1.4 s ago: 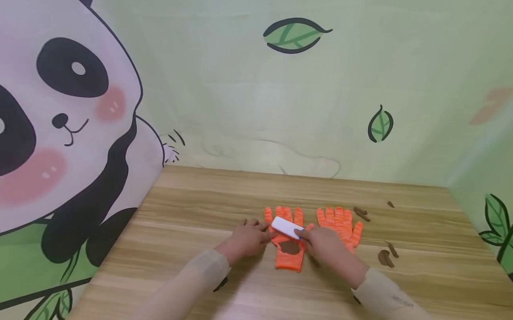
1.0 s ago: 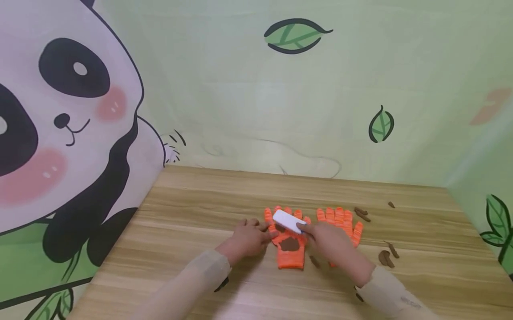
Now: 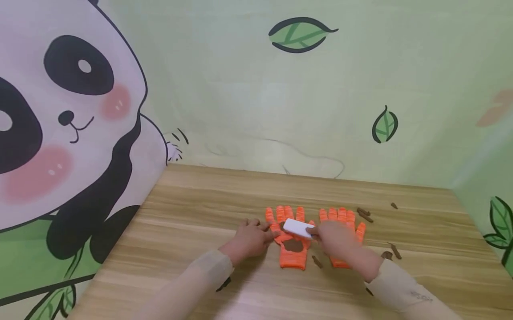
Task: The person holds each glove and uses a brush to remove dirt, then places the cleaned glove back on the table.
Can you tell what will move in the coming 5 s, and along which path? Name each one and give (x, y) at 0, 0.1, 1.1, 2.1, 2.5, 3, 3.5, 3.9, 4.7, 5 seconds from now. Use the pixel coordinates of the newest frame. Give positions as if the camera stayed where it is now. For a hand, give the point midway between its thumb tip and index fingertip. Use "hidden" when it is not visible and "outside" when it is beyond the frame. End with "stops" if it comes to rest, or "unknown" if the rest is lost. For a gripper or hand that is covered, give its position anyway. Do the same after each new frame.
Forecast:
white scrub brush with blue handle: (301, 229) (305, 228) (295, 227) (302, 229) (319, 218) (294, 228) (290, 223) (299, 217) (294, 227) (305, 218)
right hand: (301, 229) (303, 228) (297, 228) (304, 229) (315, 220) (295, 229) (294, 223) (300, 220) (297, 226) (308, 219)

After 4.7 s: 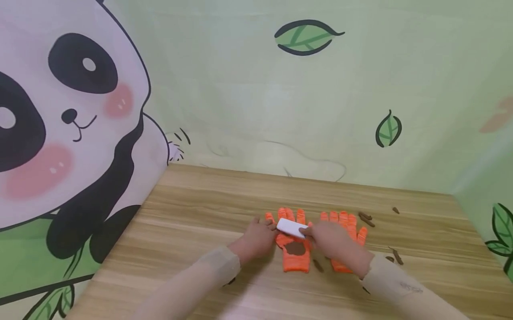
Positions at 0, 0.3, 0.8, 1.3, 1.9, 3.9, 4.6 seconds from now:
white scrub brush with blue handle: (295, 229) (306, 221) (296, 224) (295, 220) (319, 209) (301, 227) (297, 220)
right hand: (298, 229) (309, 222) (300, 225) (299, 222) (318, 212) (305, 226) (301, 221)

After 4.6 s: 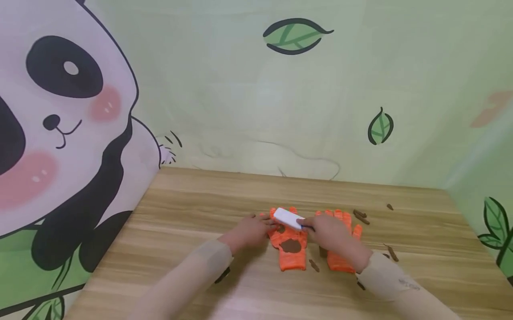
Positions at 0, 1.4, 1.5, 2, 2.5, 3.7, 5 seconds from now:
white scrub brush with blue handle: (292, 220) (301, 238) (302, 231) (299, 235) (290, 218) hidden (324, 242)
orange knit glove: (290, 239) (288, 243) (289, 242) (288, 242) (288, 241) (287, 242) (280, 238)
right hand: (296, 222) (301, 235) (303, 231) (299, 236) (292, 223) unknown

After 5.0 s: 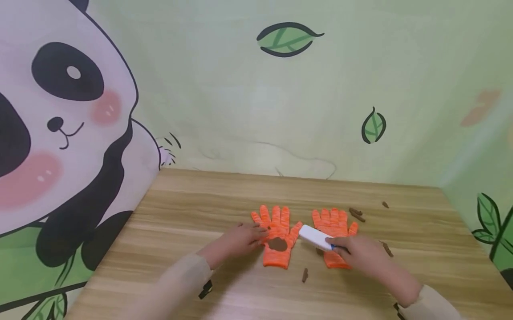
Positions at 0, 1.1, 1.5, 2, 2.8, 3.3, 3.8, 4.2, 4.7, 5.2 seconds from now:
white scrub brush with blue handle: (319, 239) (284, 245) (277, 240) (283, 240) (281, 252) (281, 252) (283, 247) (294, 243) (309, 249) (283, 246)
left hand: (263, 231) (263, 236) (262, 236) (263, 236) (263, 237) (263, 237) (264, 237) (264, 237) (263, 237) (261, 248)
right hand: (320, 239) (287, 245) (282, 242) (287, 243) (288, 252) (288, 252) (290, 249) (297, 245) (308, 250) (290, 248)

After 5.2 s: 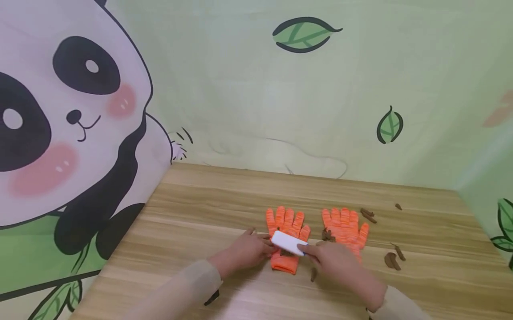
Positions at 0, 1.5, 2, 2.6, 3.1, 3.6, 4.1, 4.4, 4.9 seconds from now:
white scrub brush with blue handle: (293, 244) (309, 253) (304, 255) (304, 252) (322, 242) (318, 244) (314, 245) (305, 247) (311, 246)
left hand: (270, 246) (273, 250) (273, 251) (273, 251) (280, 252) (287, 258) stops
right hand: (299, 247) (311, 254) (309, 255) (308, 253) (322, 248) (319, 248) (315, 249) (308, 253) (313, 250)

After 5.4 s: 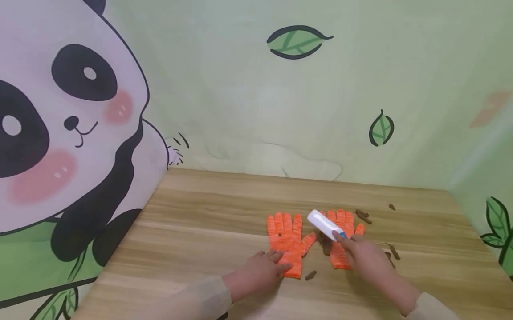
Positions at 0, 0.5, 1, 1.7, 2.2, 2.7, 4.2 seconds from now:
white scrub brush with blue handle: (328, 227) (338, 226) (355, 231) (334, 254) (350, 249) (345, 248) (340, 242)
orange knit glove: (342, 238) (342, 238) (342, 238) (326, 248) (346, 243) stops
right hand: (323, 234) (334, 231) (350, 234) (333, 257) (347, 252) (343, 252) (337, 247)

